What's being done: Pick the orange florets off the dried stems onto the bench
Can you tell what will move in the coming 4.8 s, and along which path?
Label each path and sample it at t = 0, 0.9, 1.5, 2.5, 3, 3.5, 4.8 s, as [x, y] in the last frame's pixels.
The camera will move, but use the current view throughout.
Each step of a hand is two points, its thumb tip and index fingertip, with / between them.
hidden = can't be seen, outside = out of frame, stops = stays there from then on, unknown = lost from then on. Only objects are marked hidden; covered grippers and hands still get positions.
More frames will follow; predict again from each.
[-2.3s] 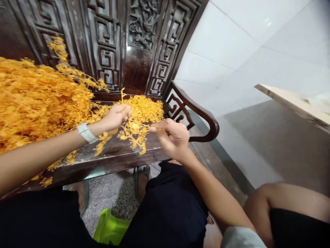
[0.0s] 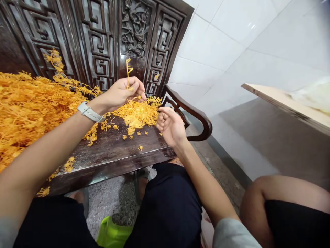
dried stem with orange florets: [132, 103] [150, 116] [153, 127] [119, 121] [132, 132] [108, 127] [115, 158]
left hand: [143, 82]/[142, 91] [153, 115]/[143, 124] [153, 133]/[137, 142] [123, 102]/[115, 115] [143, 116]/[130, 127] [117, 106]/[110, 118] [125, 156]/[112, 165]
right hand: [165, 105]/[159, 109] [158, 107]/[161, 118] [176, 98]/[175, 110] [155, 101]/[151, 102] [147, 100]/[147, 115] [145, 176]/[149, 176] [165, 104]/[163, 120]

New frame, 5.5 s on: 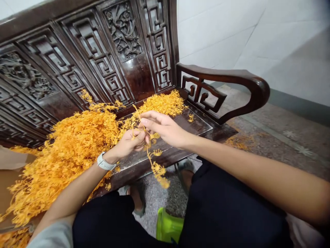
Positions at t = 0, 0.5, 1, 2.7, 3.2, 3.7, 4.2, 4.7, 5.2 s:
dried stem with orange florets: [150, 150] [148, 140] [152, 136] [120, 124] [127, 130] [136, 146] [137, 139] [132, 145] [131, 144]
left hand: [144, 132]/[145, 145] [145, 130]/[140, 138] [149, 126]/[145, 133] [120, 124]/[116, 129] [132, 130]/[132, 142] [143, 145]/[146, 156] [132, 119]/[136, 129] [125, 120]/[127, 131] [112, 115]/[117, 125]
right hand: [139, 120]/[140, 122] [150, 129]/[163, 137] unknown

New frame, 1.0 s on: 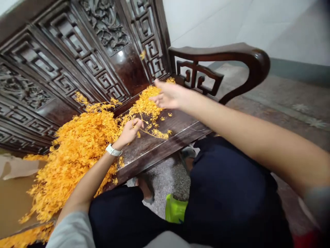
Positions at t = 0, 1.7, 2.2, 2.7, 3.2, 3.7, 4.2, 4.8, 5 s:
dried stem with orange florets: [147, 130] [114, 122] [118, 128] [131, 142] [130, 135] [125, 142] [126, 141] [121, 139] [128, 143]
left hand: [141, 121]/[140, 128] [115, 122]/[111, 128] [122, 127]/[125, 139] [136, 140]/[142, 150] [121, 116]/[127, 125] [116, 118]/[120, 129] [102, 115]/[109, 125] [97, 121]/[101, 129] [105, 119]/[109, 127]

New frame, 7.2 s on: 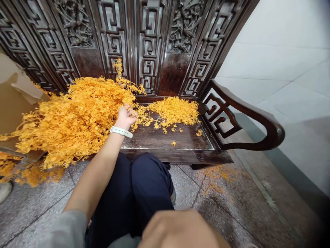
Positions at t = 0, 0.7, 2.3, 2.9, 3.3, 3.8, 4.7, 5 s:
dried stem with orange florets: [144, 117] [151, 129] [149, 125] [155, 134] [147, 121] [151, 124] [148, 120] [156, 124]
left hand: [130, 106]/[129, 108] [141, 107]/[143, 110] [137, 102]/[136, 107] [153, 107]/[154, 115] [134, 102]/[134, 106] [136, 103]/[137, 107] [142, 101]/[147, 106] [160, 112]/[166, 118]
right hand: [139, 205]/[151, 205] [153, 142]/[150, 147] [190, 104]/[170, 110] [154, 131]/[156, 137] [159, 131]/[153, 148] [164, 143]/[166, 151] [176, 125]/[168, 126] [188, 155]/[185, 154]

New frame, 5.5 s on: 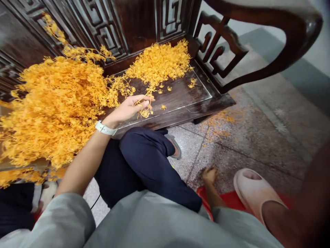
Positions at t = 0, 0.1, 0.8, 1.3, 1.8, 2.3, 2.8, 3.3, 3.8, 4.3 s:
dried stem with orange florets: [146, 107] [146, 106] [153, 114] [147, 111] [146, 112] [139, 105] [133, 91] [127, 91] [134, 96] [219, 90]
left hand: [149, 104]/[151, 101] [149, 103]/[153, 102] [153, 115]/[154, 115] [145, 110]/[149, 111] [144, 110]/[147, 108] [145, 106]/[139, 95] [119, 88]/[117, 88] [117, 89]/[106, 71] [115, 92]/[106, 76] [131, 115]/[135, 107]

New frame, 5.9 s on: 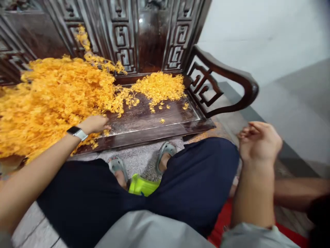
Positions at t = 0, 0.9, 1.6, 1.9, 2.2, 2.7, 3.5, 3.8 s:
dried stem with sparse orange florets: hidden hidden hidden hidden hidden hidden [115, 68] [107, 53]
left hand: [109, 128]/[103, 127] [150, 95]/[147, 92] [154, 132]/[150, 131] [152, 138]/[147, 141] [140, 126]/[136, 129] [125, 100]/[127, 93] [99, 65]/[102, 73] [88, 55]/[94, 63]
right hand: [249, 124]/[250, 126] [177, 139]/[178, 142] [173, 143]/[174, 144] [159, 122]/[155, 119] [158, 126]/[155, 126] [147, 106]/[148, 105] [147, 107]/[146, 107] [143, 104]/[143, 103]

